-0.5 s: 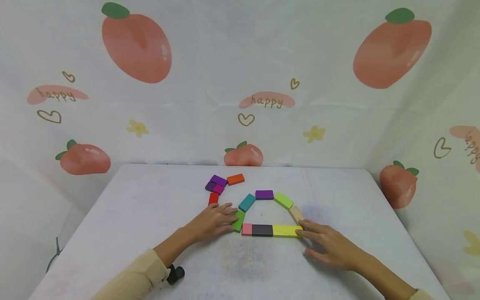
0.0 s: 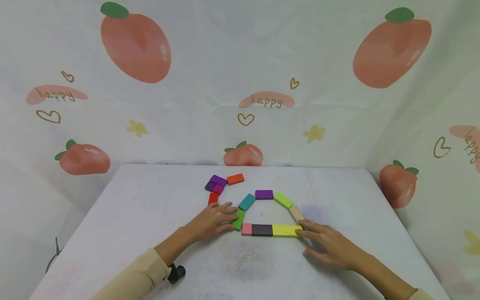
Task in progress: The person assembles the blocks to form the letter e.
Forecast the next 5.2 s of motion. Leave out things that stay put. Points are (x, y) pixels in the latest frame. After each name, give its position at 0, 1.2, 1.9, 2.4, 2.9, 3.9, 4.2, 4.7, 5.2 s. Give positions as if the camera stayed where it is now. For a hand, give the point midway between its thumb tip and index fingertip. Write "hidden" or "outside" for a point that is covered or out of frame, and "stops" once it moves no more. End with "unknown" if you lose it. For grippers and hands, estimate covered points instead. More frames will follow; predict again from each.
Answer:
red rectangular block: (213, 199) (213, 201) (212, 216) (217, 228) (223, 236) (234, 241) (236, 242) stops
left hand: (234, 224) (208, 205) (207, 222) (212, 235) (218, 241) (230, 247) (232, 248) stops

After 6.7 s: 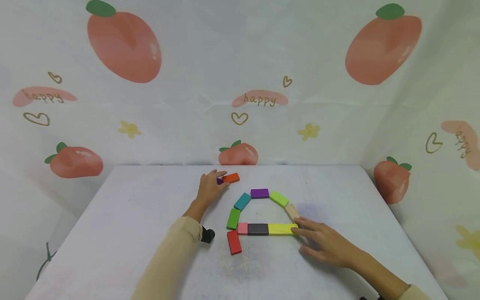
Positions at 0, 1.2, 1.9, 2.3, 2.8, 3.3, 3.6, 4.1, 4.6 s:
orange rectangular block: (231, 178) (233, 186) (244, 224) (248, 247) (252, 264) (251, 265) stops
left hand: (225, 179) (225, 185) (235, 221) (241, 243) (246, 262) (242, 268) stops

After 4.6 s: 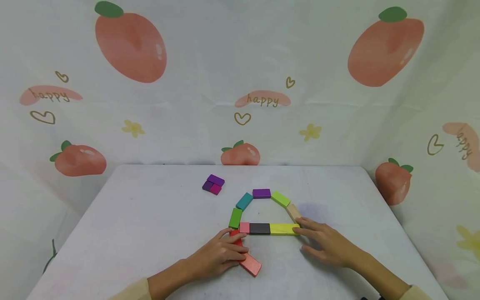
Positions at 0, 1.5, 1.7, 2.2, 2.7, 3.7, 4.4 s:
purple rectangular block: (216, 179) (216, 179) (216, 179) (217, 179) (223, 179) (238, 209) (263, 245)
left hand: (242, 265) (208, 177) (209, 177) (210, 176) (218, 175) (237, 207) (263, 242)

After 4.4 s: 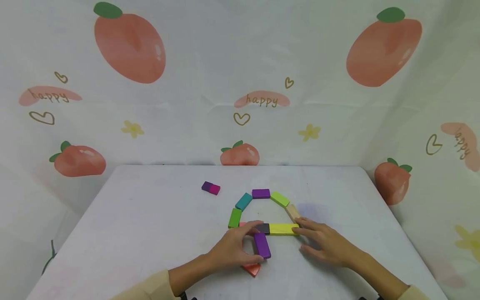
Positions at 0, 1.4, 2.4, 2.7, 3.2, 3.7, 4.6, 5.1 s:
purple rectangular block: (262, 245) (278, 271) stops
left hand: (262, 242) (273, 282) (264, 295) (262, 296) (263, 298) (263, 297) (215, 191) (202, 187)

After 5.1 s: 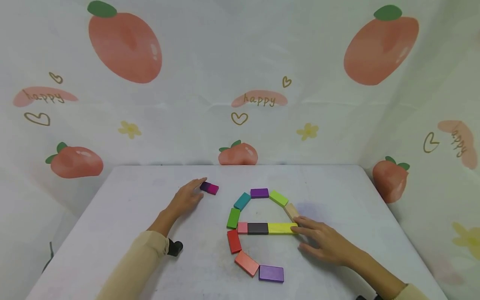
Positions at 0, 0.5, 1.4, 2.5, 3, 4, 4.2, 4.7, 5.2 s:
dark purple square block: (205, 186) (203, 189) (235, 213) (290, 266) (292, 273) stops
left hand: (201, 188) (199, 186) (234, 211) (293, 264) (295, 273) (282, 255) (263, 225) (222, 189) (211, 186)

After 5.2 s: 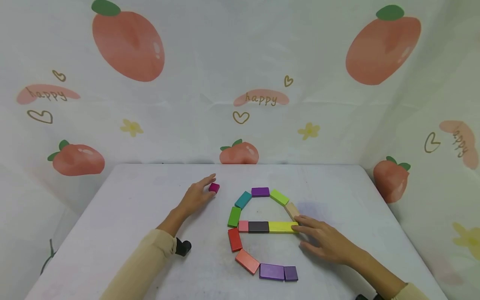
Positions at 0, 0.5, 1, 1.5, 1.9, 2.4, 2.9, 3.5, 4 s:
magenta square block: (214, 188) (214, 188) (217, 189) (243, 201) (271, 230) (292, 254) (306, 268) (305, 271) hidden
left hand: (212, 185) (208, 185) (211, 186) (239, 198) (270, 227) (292, 252) (306, 268) (306, 273) unknown

